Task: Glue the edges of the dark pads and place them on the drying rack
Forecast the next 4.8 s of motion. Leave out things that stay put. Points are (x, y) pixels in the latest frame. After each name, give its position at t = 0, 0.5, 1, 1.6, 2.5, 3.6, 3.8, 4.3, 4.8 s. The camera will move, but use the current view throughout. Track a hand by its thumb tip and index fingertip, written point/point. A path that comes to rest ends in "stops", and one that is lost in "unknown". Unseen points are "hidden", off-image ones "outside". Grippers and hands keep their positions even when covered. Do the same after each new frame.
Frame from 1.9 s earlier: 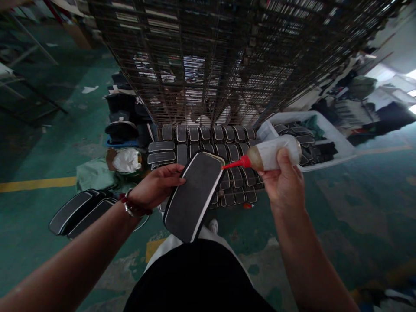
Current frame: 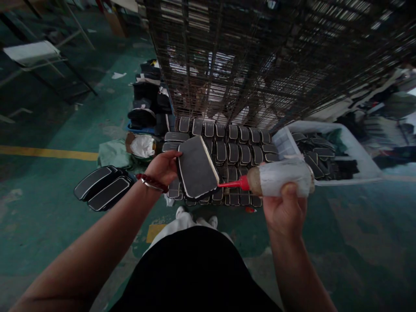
glue bottle with red nozzle: (278, 179) (278, 175) (262, 183) (251, 176) (235, 182) (244, 171) (292, 151) (294, 154) (287, 160)
dark pad with white edging: (197, 167) (202, 164) (201, 163) (192, 160) (222, 159) (202, 168) (198, 176) (198, 183) (199, 186)
left hand: (184, 157)/(188, 148) (185, 164)/(183, 156) (185, 164)/(180, 158) (179, 164)/(171, 159) (217, 168)/(218, 168) (195, 171)/(203, 154) (187, 178)/(201, 157) (186, 184)/(202, 164) (188, 185)/(202, 165)
right hand: (290, 182)/(289, 164) (287, 177)/(290, 163) (271, 187)/(274, 171) (267, 173)/(258, 168) (246, 180)/(239, 175) (255, 161)/(245, 158) (306, 147)/(297, 142) (307, 152)/(300, 147) (301, 156)/(296, 152)

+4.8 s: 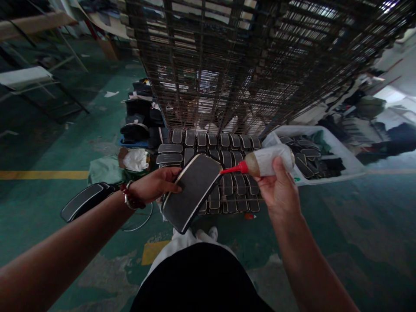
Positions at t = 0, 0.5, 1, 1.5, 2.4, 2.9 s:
glue bottle with red nozzle: (268, 161) (259, 170) (249, 181) (242, 195) (230, 184) (223, 167)
dark pad with white edging: (192, 192) (191, 196) (188, 198) (186, 193) (182, 180) (192, 190)
left hand: (181, 192)/(194, 172) (184, 193)/(194, 174) (183, 189)/(193, 176) (181, 184)/(190, 175) (174, 177)/(176, 168) (184, 189)/(190, 175)
right hand: (278, 156)/(275, 153) (267, 167)/(266, 165) (255, 181)/(253, 174) (248, 201)/(250, 179) (239, 178)/(233, 175) (224, 167)/(227, 160)

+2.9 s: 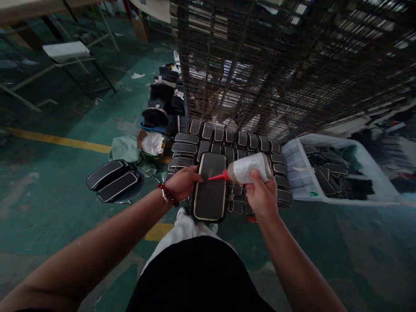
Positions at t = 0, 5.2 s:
glue bottle with red nozzle: (250, 169) (210, 187)
dark pad with white edging: (211, 186) (180, 159)
left hand: (204, 183)/(211, 171) (110, 179)/(106, 166)
right hand: (252, 170)/(255, 163) (207, 185)/(209, 186)

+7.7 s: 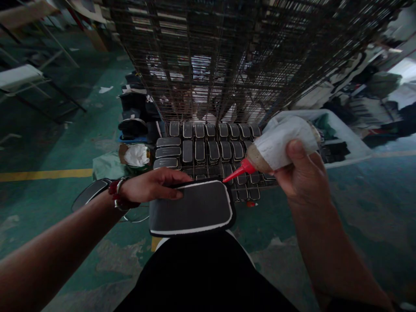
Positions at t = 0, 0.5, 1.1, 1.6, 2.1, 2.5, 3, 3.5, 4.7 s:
glue bottle with red nozzle: (281, 145) (278, 150) (281, 164) (283, 166) (275, 161) (261, 167) (248, 176) (242, 181) (250, 171)
dark pad with white edging: (191, 207) (188, 211) (186, 208) (187, 199) (186, 199) (184, 198) (184, 193) (181, 181) (188, 162)
left hand: (185, 199)/(198, 193) (181, 200)/(194, 194) (176, 199)/(188, 192) (177, 190)/(184, 181) (179, 188)/(181, 179) (181, 184)/(182, 175) (180, 174)/(182, 167) (177, 165)/(177, 160) (172, 163)/(169, 157)
right hand: (293, 138)/(284, 141) (287, 146)/(285, 146) (295, 159)/(285, 160) (294, 161)/(286, 158) (286, 155)/(281, 152) (272, 164)/(266, 160) (255, 174)/(250, 172) (247, 182)/(245, 167) (256, 171)/(259, 157)

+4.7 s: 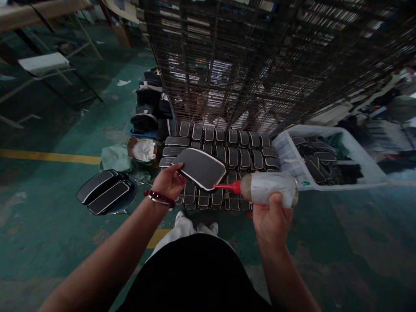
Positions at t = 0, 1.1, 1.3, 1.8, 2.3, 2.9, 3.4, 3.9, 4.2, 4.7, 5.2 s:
glue bottle with red nozzle: (268, 189) (254, 198) (252, 199) (240, 197) (224, 196) (284, 176) (282, 180) (279, 179) (276, 180) (263, 185) (254, 194)
dark pad with white edging: (200, 168) (183, 169) (204, 169) (216, 181) (199, 193) (195, 206) (195, 205) (195, 202) (195, 202) (193, 203) (191, 199)
left hand: (183, 167)/(182, 160) (182, 176)/(177, 174) (200, 177)/(196, 177) (205, 204)/(205, 198) (197, 186)/(201, 181) (183, 207)/(196, 197) (184, 205)/(194, 198) (186, 201)/(198, 191) (187, 198)/(200, 186) (188, 193)/(200, 182) (189, 187)/(198, 179)

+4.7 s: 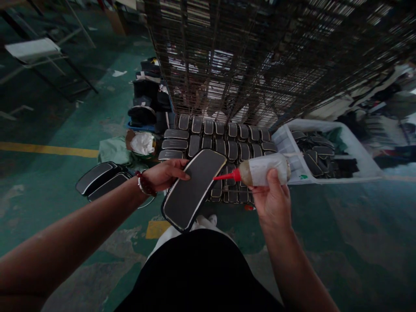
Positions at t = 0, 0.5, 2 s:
glue bottle with red nozzle: (264, 172) (254, 180) (241, 154)
dark pad with white edging: (194, 190) (192, 186) (203, 178)
right hand: (271, 168)/(269, 165) (260, 180)/(261, 167) (243, 155)/(247, 148)

